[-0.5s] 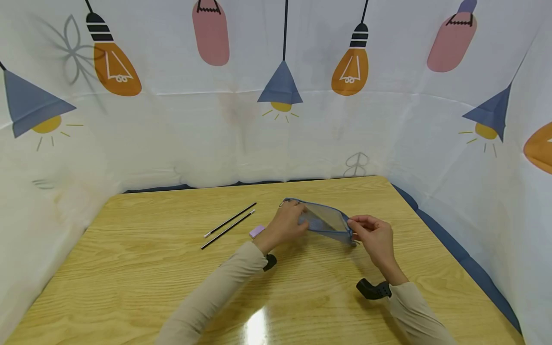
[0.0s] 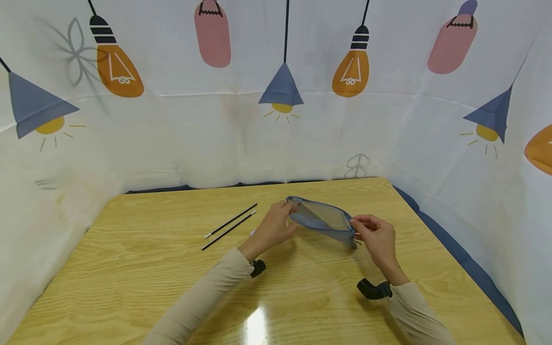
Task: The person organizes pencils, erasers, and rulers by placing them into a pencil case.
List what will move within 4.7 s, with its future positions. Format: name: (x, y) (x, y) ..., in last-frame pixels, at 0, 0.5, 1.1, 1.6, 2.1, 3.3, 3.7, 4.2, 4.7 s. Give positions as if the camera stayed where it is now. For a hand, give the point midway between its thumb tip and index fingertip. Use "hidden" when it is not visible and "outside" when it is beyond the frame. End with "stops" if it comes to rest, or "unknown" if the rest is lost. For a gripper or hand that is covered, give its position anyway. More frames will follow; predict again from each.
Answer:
left hand: (298, 219) (282, 221) (265, 223) (256, 224) (255, 229) (255, 236) stops

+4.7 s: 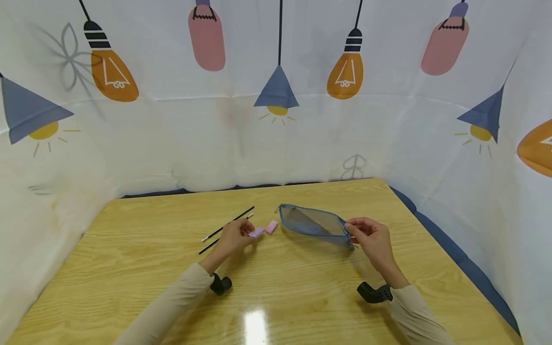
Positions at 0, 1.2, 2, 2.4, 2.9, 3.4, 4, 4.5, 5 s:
purple eraser: (256, 232) (273, 227) (286, 223) (290, 224) (295, 224) (299, 224) (302, 225) stops
left hand: (254, 238) (271, 234) (283, 230) (287, 229) (293, 228) (298, 229) (302, 228) stops

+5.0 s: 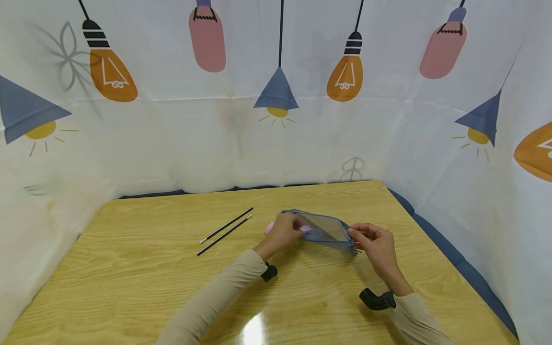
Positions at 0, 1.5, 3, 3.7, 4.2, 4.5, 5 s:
left hand: (305, 233) (305, 232) (278, 232) (270, 230) (268, 230) (268, 231) (270, 234)

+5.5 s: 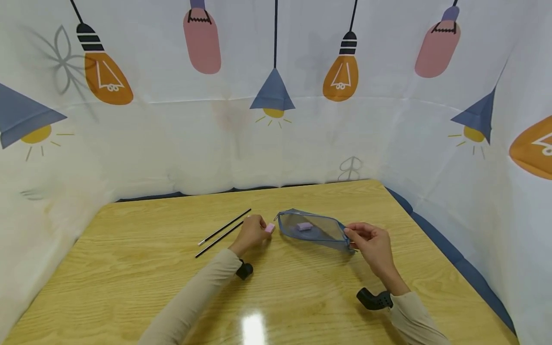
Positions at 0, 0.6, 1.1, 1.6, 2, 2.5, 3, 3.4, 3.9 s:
pink eraser: (270, 228) (264, 228) (260, 226) (260, 226) (260, 226) (259, 223) (258, 219) (260, 217) (266, 217)
left hand: (268, 235) (263, 233) (258, 234) (257, 234) (257, 232) (256, 230) (255, 226) (257, 224) (262, 223)

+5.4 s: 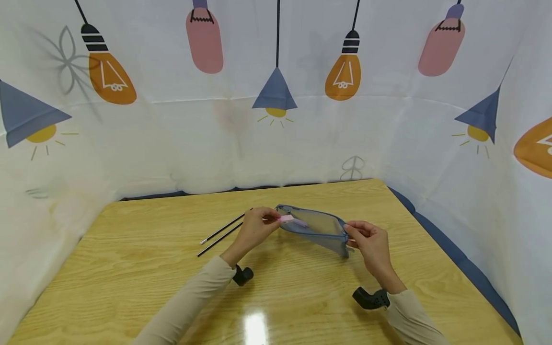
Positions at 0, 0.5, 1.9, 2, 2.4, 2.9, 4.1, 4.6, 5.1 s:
pink eraser: (285, 219) (288, 220) (293, 223) (293, 223) (294, 225) (295, 226) (296, 222) stops
left hand: (282, 223) (285, 224) (293, 226) (293, 226) (294, 228) (296, 231) (295, 225) (289, 231) (276, 236)

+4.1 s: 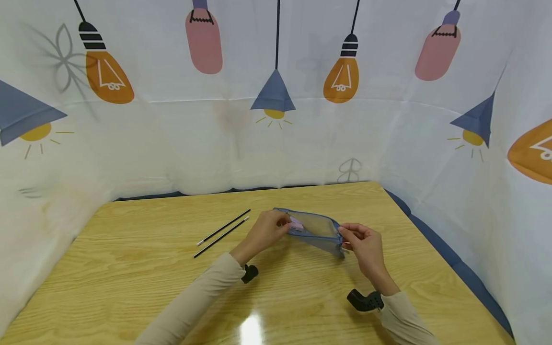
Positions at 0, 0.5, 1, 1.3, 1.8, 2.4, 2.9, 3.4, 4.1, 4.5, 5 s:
black pencil with white tip: (221, 238) (221, 238) (221, 238) (221, 238) (221, 238) (221, 238) (221, 238) (237, 226) (224, 238) (224, 241) (226, 243)
left hand: (293, 227) (287, 232) (274, 237) (266, 233) (248, 232) (237, 232) (232, 234) (227, 237) (229, 238) (228, 240) (231, 242)

